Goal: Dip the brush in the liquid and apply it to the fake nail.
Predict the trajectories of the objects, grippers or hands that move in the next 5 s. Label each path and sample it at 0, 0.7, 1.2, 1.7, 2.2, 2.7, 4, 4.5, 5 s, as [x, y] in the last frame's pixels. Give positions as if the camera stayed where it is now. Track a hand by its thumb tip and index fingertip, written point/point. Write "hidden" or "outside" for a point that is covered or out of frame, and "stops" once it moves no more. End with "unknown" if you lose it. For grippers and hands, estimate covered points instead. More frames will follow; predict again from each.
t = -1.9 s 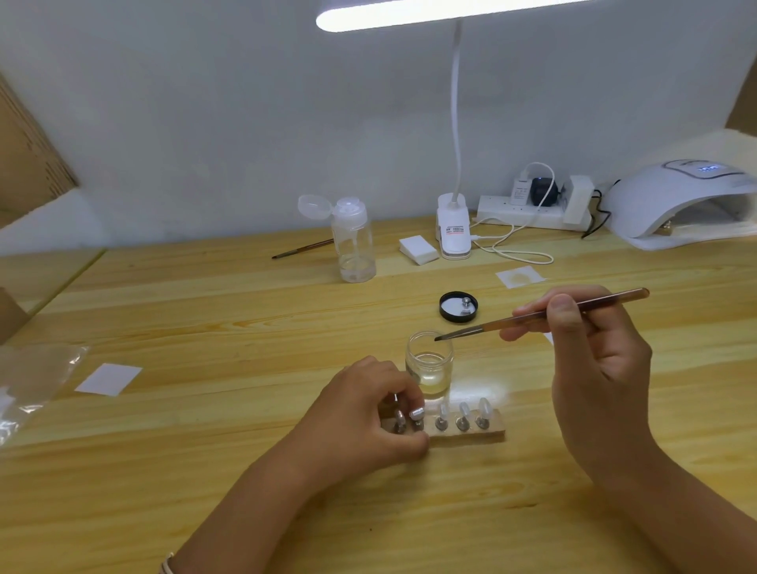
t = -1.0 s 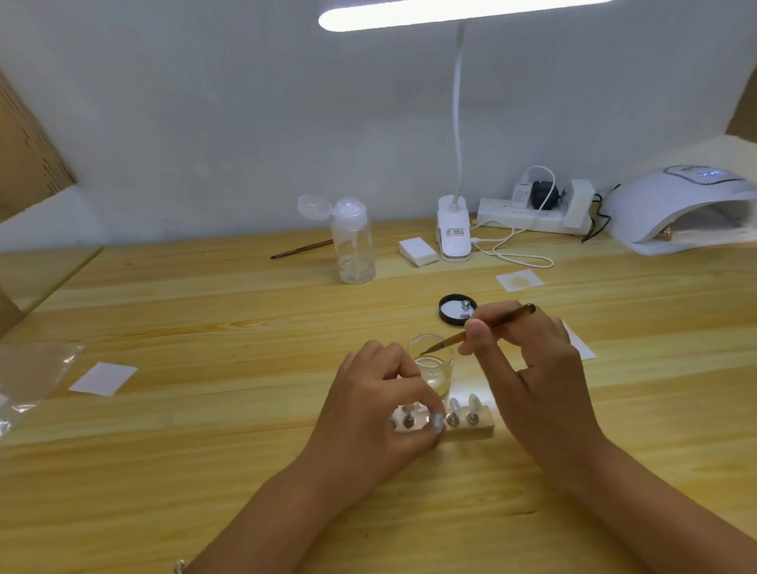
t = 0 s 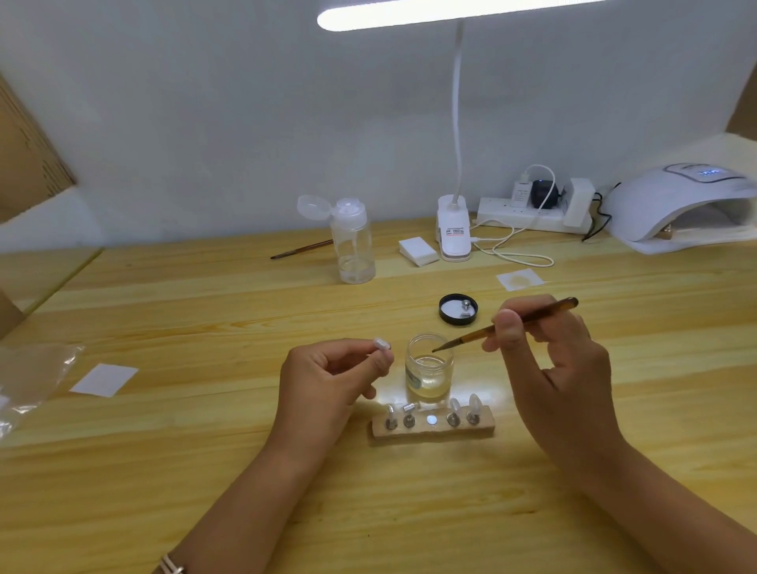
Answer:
brown-handled nail brush: [505, 327] [520, 329] [523, 332] [529, 332] [544, 329] [534, 332] [509, 363] hidden hidden
right hand: [504, 315]/[495, 322] [521, 315]/[508, 320] [523, 316]/[511, 319] [530, 314]/[516, 322] [549, 309]/[530, 322] [537, 315]/[522, 325] [483, 341]/[460, 328] unknown

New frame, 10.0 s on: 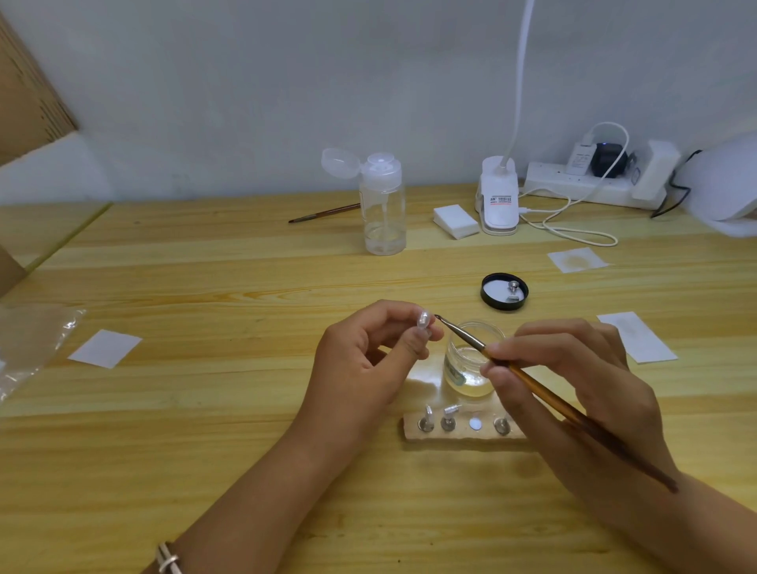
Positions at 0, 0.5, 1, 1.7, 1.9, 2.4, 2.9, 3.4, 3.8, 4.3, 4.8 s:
brown-handled nail brush: [556, 402] [554, 411] [552, 402] [553, 408] [569, 422] [563, 421] [564, 422] [567, 419] [558, 406] [564, 405] [566, 400]
right hand: [495, 367]/[489, 351] [488, 375]/[481, 362] [492, 369]/[484, 355] [489, 372]/[483, 361] [500, 380]/[490, 375] [496, 380]/[486, 375] [497, 383]/[487, 379] [499, 380]/[491, 376] [496, 368]/[487, 361] [501, 368]/[492, 361] [506, 365]/[495, 357]

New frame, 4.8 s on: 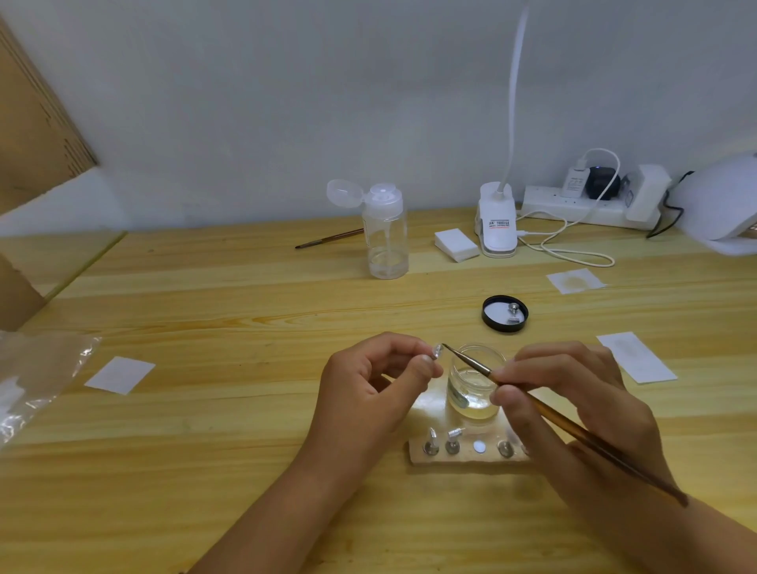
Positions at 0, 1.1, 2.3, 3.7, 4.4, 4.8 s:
brown-handled nail brush: [564, 423] [552, 435] [555, 434] [576, 446] [563, 440] [568, 436]
left hand: [432, 358]/[442, 351] [424, 356]/[444, 367] stops

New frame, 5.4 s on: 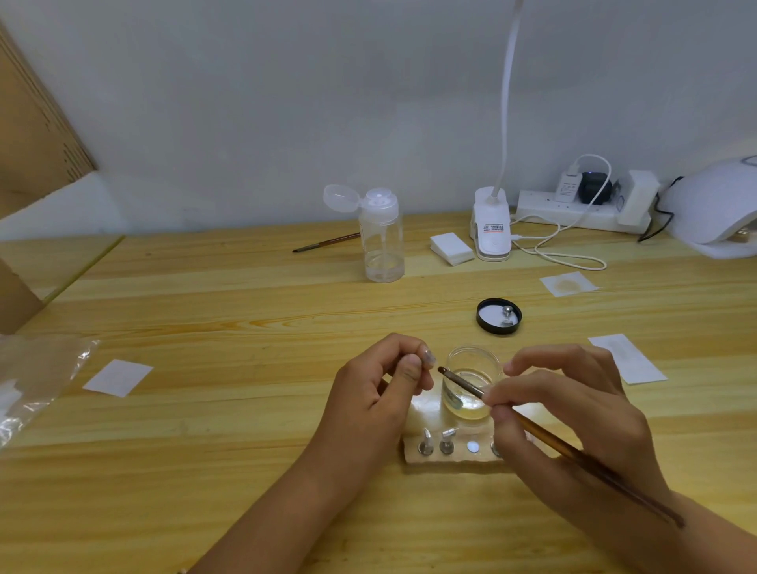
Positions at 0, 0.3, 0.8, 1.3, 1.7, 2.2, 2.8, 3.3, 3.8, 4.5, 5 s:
brown-handled nail brush: [561, 446] [549, 433] [558, 436] [560, 438] [566, 443] [570, 443] [566, 437] [556, 431] [559, 445] [549, 344] [533, 347]
right hand: [498, 397]/[489, 399] [492, 392]/[482, 384] [498, 389]/[486, 386] [501, 389]/[489, 391] [501, 393]/[492, 394] [506, 392]/[494, 393] [505, 389]/[492, 385] [498, 388]/[487, 383] [495, 401]/[485, 399] [501, 344]/[501, 351] [488, 351]/[487, 357]

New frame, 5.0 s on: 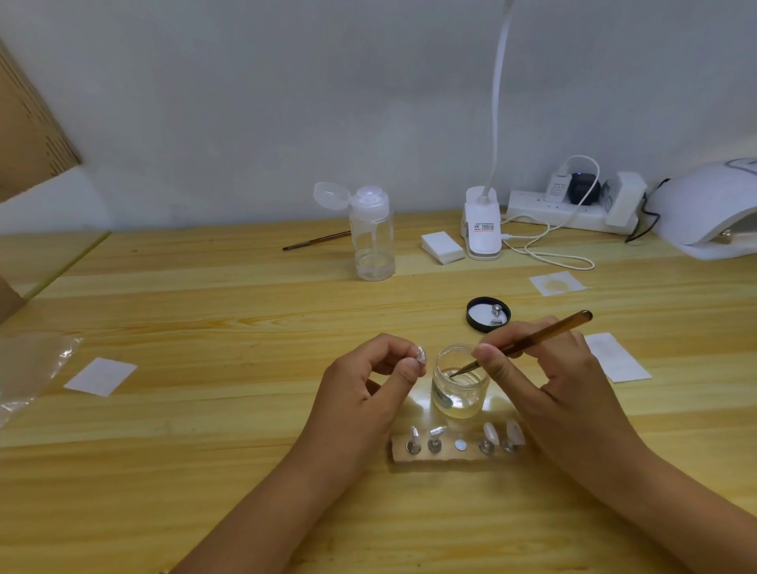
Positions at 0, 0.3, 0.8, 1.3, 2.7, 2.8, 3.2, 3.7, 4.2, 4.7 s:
brown-handled nail brush: [520, 346] [542, 339] [586, 345] [606, 349] [582, 401] [583, 402] [587, 403] [572, 406] [578, 407] [555, 414]
clear fake nail on metal peg: [421, 356] [422, 356] [421, 360] [420, 358] [431, 362] [432, 363] [429, 360] [432, 367] [427, 361] [425, 358]
left hand: [415, 359]/[426, 369] [415, 360]/[427, 367] [415, 361]/[427, 370] [414, 361]/[426, 368] [426, 370]/[436, 368] [426, 371]/[436, 367] [423, 364]/[434, 365] [425, 372]/[438, 371] [418, 365]/[431, 367] [423, 363]/[432, 362]
right hand: [476, 349]/[476, 355] [499, 342]/[491, 348] [538, 337]/[519, 354] [549, 339]/[529, 358] [528, 368]/[496, 363] [529, 366]/[497, 366] [529, 369]/[499, 372] [515, 374]/[493, 368] [522, 374]/[494, 378] [497, 384]/[486, 360]

